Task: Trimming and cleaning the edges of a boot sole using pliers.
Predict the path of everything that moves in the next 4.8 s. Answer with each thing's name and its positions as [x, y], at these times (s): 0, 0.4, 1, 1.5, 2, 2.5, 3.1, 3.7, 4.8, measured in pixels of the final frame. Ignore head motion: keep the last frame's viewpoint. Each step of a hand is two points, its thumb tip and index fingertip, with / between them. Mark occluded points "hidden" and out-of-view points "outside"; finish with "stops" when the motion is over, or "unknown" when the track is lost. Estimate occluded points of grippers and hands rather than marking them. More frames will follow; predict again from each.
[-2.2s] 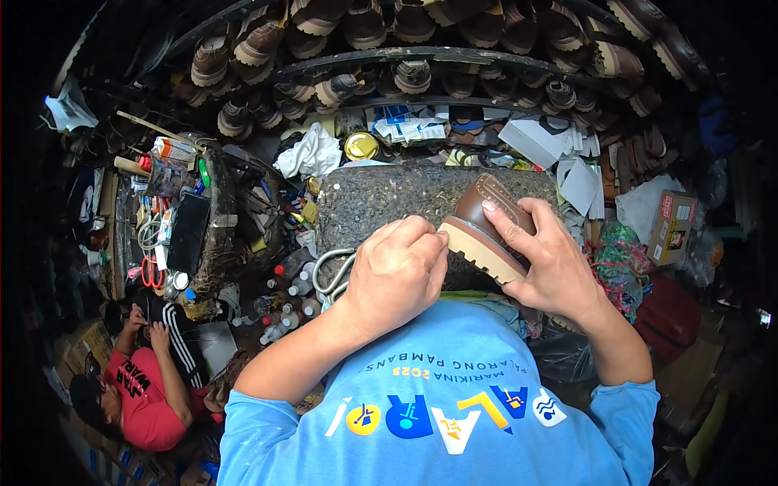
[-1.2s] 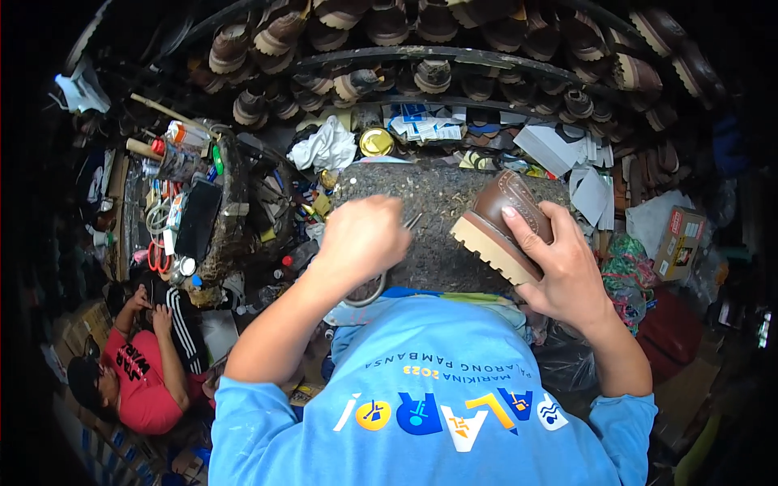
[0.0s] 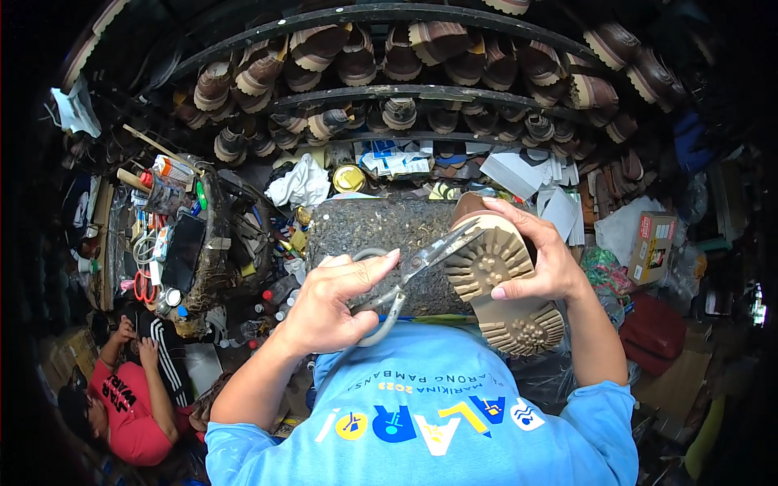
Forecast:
brown leather shoe with tan lug sole: [501, 277] [494, 278] [490, 277] [487, 267] [490, 237] [493, 228] [491, 232] [472, 254] [500, 268]
large metal scissors with gray handles: [401, 277] [392, 278] [381, 289] [377, 288] [380, 295] [379, 291] [350, 278] [320, 297] [338, 286]
left hand: [365, 314]/[394, 253] [342, 312]/[385, 257] [336, 317]/[376, 270] [329, 326]/[364, 271] [336, 338]/[366, 283] [333, 329]/[365, 280] [319, 319]/[337, 278] [417, 288]/[422, 279] [307, 319]/[318, 279]
right hand: [494, 297]/[485, 205] [491, 306]/[480, 211] [486, 311]/[477, 216] [487, 303]/[484, 213] [490, 283]/[496, 210] [490, 271]/[502, 208] [491, 276]/[496, 216] [491, 301]/[456, 244] [498, 295]/[495, 200]

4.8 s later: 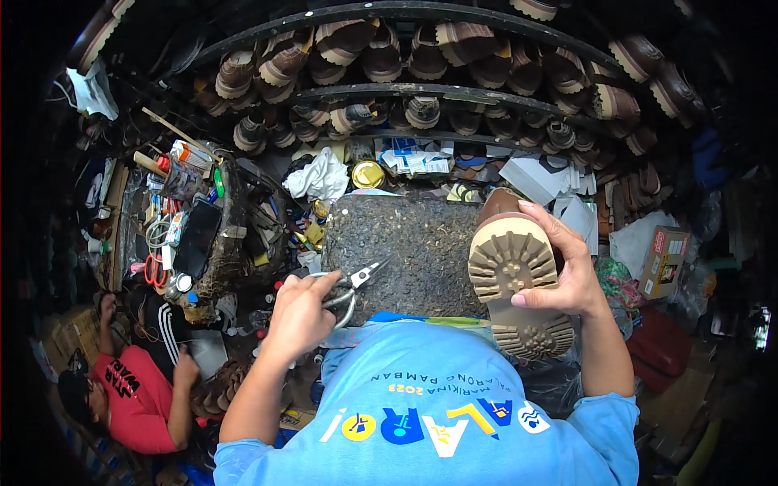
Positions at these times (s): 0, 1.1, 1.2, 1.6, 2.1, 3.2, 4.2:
brown leather shoe with tan lug sole: [518, 275] [526, 238] [526, 239] [523, 239] [522, 242] [525, 245] [559, 228]
large metal scissors with gray handles: [353, 282] [406, 290] [406, 291] [397, 284] [371, 274] [368, 277] [437, 271]
left hand: [320, 313]/[333, 273] [360, 332]/[390, 278] [360, 337]/[395, 283] [339, 311]/[380, 272] [345, 309]/[357, 282] [340, 303]/[334, 296] [377, 305]/[420, 249]
right hand: [514, 301]/[518, 206] [515, 283]/[542, 221] [515, 281]/[542, 223] [512, 279]/[535, 225] [513, 286]/[531, 238] [507, 291]/[561, 245] [530, 258]/[593, 207]

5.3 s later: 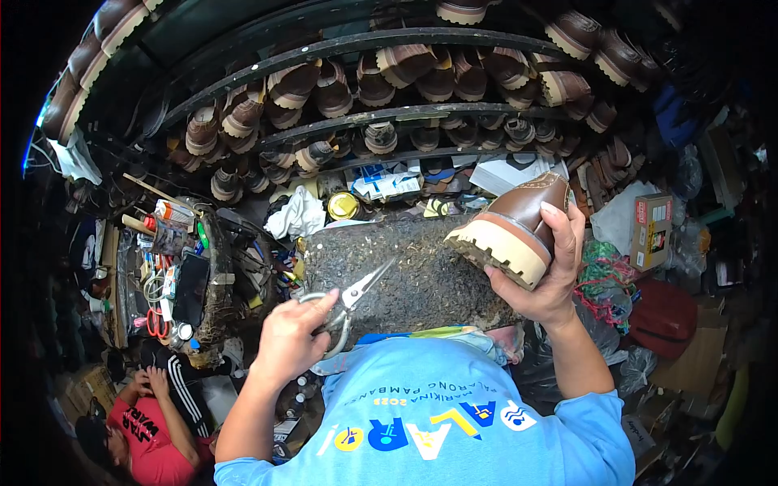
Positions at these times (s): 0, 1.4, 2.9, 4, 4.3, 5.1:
brown leather shoe with tan lug sole: [513, 232] [503, 243] [509, 245] [504, 258] [499, 255] [489, 266]
large metal scissors with gray handles: [349, 299] [338, 333] [406, 299] [392, 326] [349, 303] [332, 336]
left hand: [320, 334]/[335, 295] [379, 238]/[368, 239] [357, 329]/[392, 282] [339, 369]/[379, 318] [332, 338]/[335, 310] [374, 242]/[350, 245]
right hand: [494, 268]/[539, 209] [493, 279]/[530, 219] [504, 285]/[534, 221] [500, 298]/[528, 237] [499, 296]/[522, 234] [489, 307]/[499, 250]

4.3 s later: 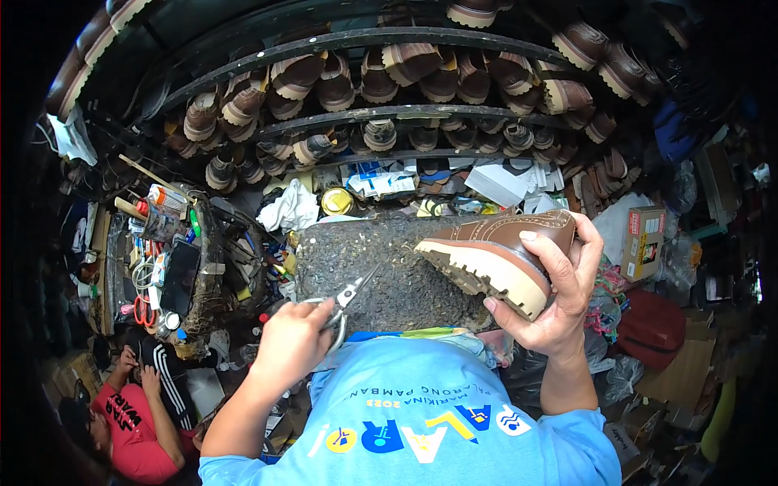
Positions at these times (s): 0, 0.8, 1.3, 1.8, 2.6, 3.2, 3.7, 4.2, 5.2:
brown leather shoe with tan lug sole: [500, 258] [489, 267] [508, 250] [506, 253] [505, 258] [512, 269] [521, 273] [501, 263] [499, 258]
large metal scissors with gray handles: [343, 299] [326, 331] [337, 302] [413, 307] [415, 311] [462, 271] [487, 262] [394, 238] [403, 321]
left hand: [324, 333]/[329, 305] [375, 237]/[351, 238] [307, 336]/[317, 304] [356, 345]/[392, 295] [353, 342]/[395, 299] [442, 312]/[442, 252] [466, 290]/[464, 221] [383, 279]/[386, 222] [362, 356]/[396, 310]
right hand: [496, 298]/[524, 237] [486, 308]/[501, 252] [524, 280]/[565, 214] [508, 296]/[547, 236] [504, 302]/[542, 242] [498, 306]/[527, 249] [496, 306]/[521, 252] [494, 305]/[526, 248] [493, 297]/[523, 241]

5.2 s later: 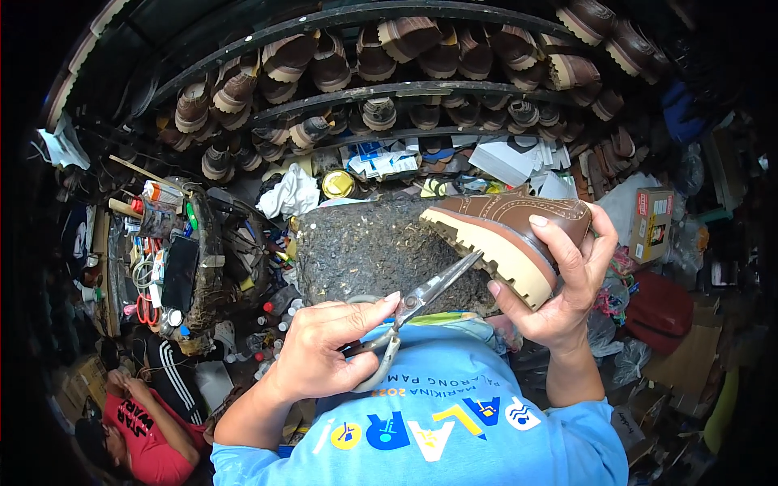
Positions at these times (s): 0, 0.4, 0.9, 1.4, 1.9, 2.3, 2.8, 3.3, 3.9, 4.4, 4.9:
brown leather shoe with tan lug sole: [508, 241] [509, 243] [509, 241] [515, 239] [516, 242] [516, 244] [516, 246] [516, 247] [520, 257] [515, 246] [517, 246]
large metal scissors with gray handles: [407, 310] [404, 308] [361, 291] [423, 296] [423, 302] [424, 307] [423, 313] [406, 297] [477, 260] [416, 298] [418, 304]
left hand: [366, 348]/[399, 298] [360, 345]/[393, 298] [344, 325]/[352, 283] [386, 331]/[415, 280] [386, 343]/[419, 290] [380, 346]/[414, 296] [375, 354]/[412, 303] [369, 335]/[396, 283] [466, 282]/[453, 232] [389, 327]/[409, 273] [384, 339]/[412, 289]
right hand: [502, 282]/[534, 222] [501, 286]/[538, 225] [512, 286]/[548, 228] [518, 288]/[561, 227] [517, 290]/[562, 234] [516, 298]/[563, 239] [514, 297]/[558, 244] [513, 297]/[556, 244] [503, 310]/[536, 261] [511, 298]/[554, 244] [515, 295]/[561, 241]

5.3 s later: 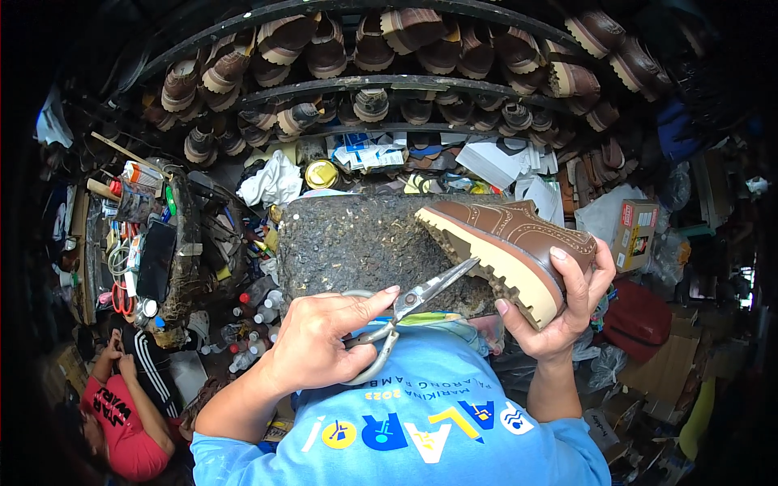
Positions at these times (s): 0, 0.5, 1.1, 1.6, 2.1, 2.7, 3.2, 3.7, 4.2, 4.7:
brown leather shoe with tan lug sole: [509, 253] [510, 255] [510, 254] [509, 253] [507, 254] [508, 255] [507, 254] [496, 261] [504, 260] [506, 255]
large metal scissors with gray handles: [402, 306] [405, 312] [331, 297] [347, 295] [405, 306] [399, 305] [333, 297] [280, 312] stops
left hand: [365, 341]/[397, 292] [367, 348]/[394, 297] [312, 331]/[323, 291] [319, 335]/[339, 285] [363, 350]/[397, 296] [350, 342]/[390, 289] [314, 330]/[328, 297] [438, 295]/[440, 285] [399, 250]/[401, 242] [451, 266]/[457, 251]
right hand: [501, 303]/[552, 254] [501, 305]/[551, 257] [501, 306]/[551, 257] [500, 305]/[552, 255] [501, 306]/[552, 254] [499, 306]/[547, 259] [501, 309]/[551, 258] [488, 325]/[526, 278] [509, 314]/[555, 257] [510, 305]/[558, 248]

